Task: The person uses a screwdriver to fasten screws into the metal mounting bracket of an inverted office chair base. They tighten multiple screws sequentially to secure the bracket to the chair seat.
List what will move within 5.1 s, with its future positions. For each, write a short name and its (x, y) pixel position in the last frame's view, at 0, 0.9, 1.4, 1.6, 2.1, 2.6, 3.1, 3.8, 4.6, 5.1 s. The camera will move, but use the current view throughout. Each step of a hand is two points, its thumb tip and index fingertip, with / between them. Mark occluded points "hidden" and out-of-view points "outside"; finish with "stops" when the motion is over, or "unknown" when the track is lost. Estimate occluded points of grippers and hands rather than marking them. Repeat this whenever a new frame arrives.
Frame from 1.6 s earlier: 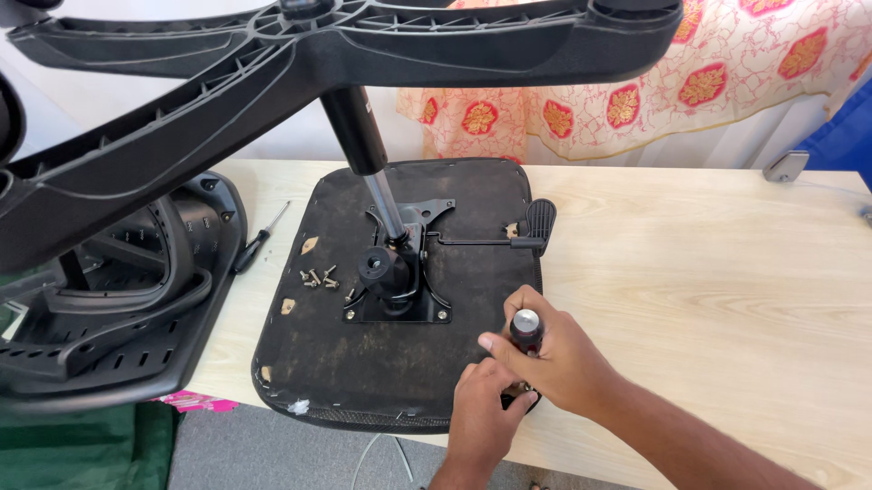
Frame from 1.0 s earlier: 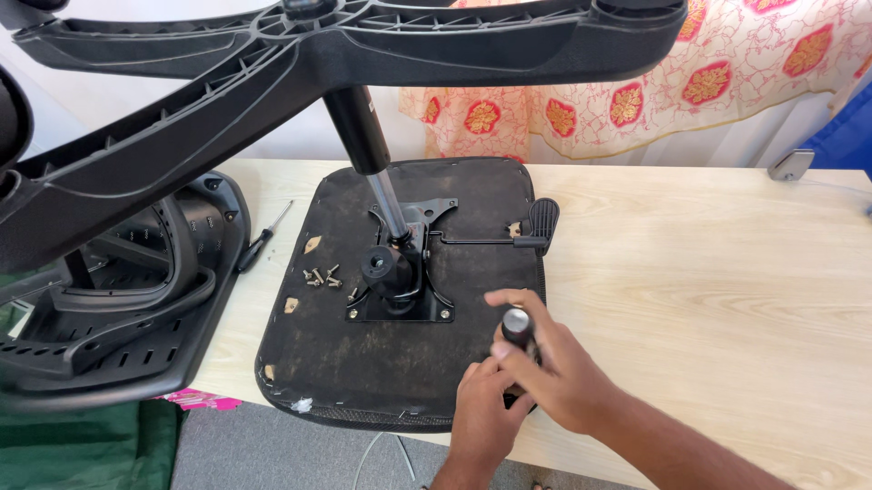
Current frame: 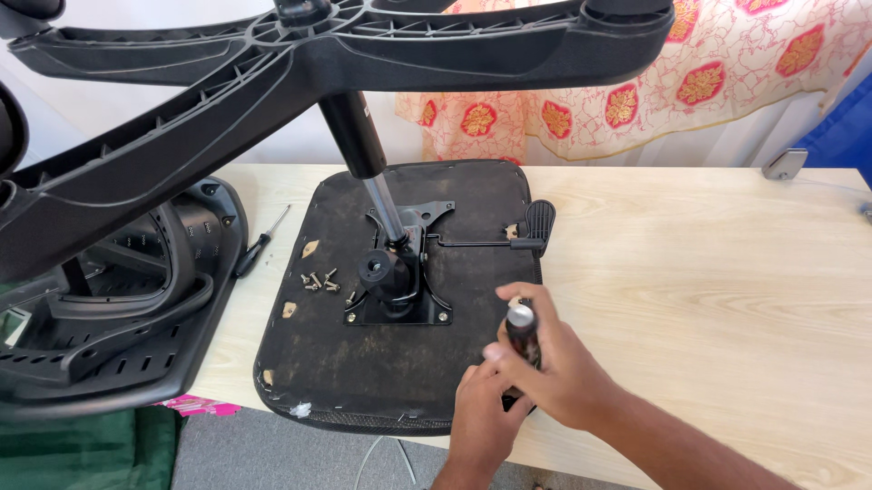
black and red screwdriver with silver cap: (522, 333) (500, 344) (511, 334) (512, 340) (504, 342) (517, 348) (506, 339) (506, 338) (508, 337) (512, 349)
right hand: (497, 354)/(499, 308) (485, 361)/(477, 313) (500, 349)/(486, 304) (504, 347)/(480, 305) (493, 359)/(479, 313) (495, 356)/(476, 317) (502, 355)/(478, 311) (502, 353)/(480, 310) (499, 353)/(486, 313) (493, 358)/(479, 320)

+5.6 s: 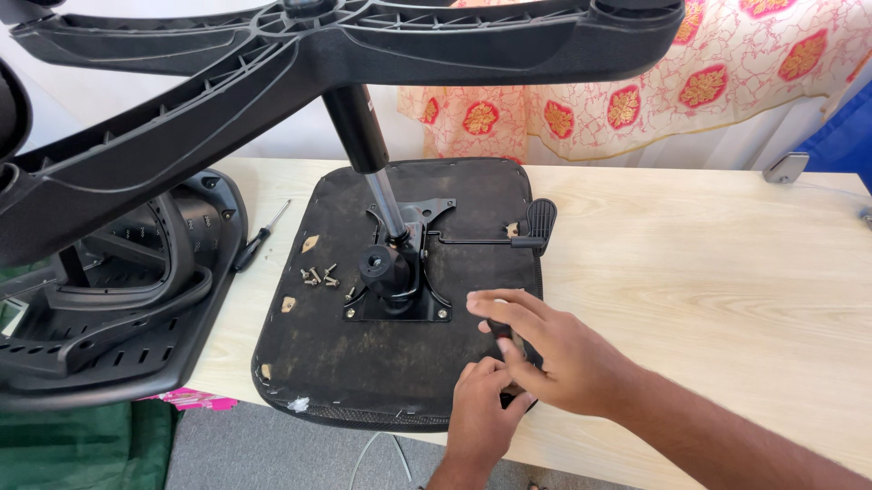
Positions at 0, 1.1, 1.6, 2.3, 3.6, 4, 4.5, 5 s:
black and red screwdriver with silver cap: (505, 336) (518, 338) (523, 344) (515, 335) (514, 343) (513, 344) (509, 331) (497, 340)

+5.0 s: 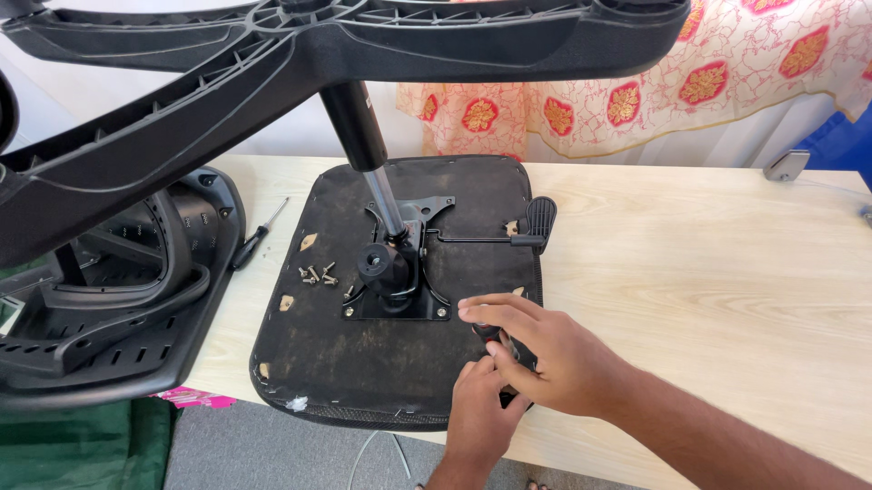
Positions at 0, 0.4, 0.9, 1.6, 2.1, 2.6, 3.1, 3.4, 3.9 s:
black and red screwdriver with silver cap: (496, 340) (507, 339) (504, 334) (511, 336) (506, 342) (521, 354) stops
right hand: (496, 351)/(466, 316) (481, 354)/(483, 315) (499, 352)/(487, 310) (491, 355)/(496, 305) (485, 361)/(489, 326) (500, 371)/(500, 326) (502, 371)/(503, 325) (522, 365)/(510, 329) (523, 371)/(515, 330)

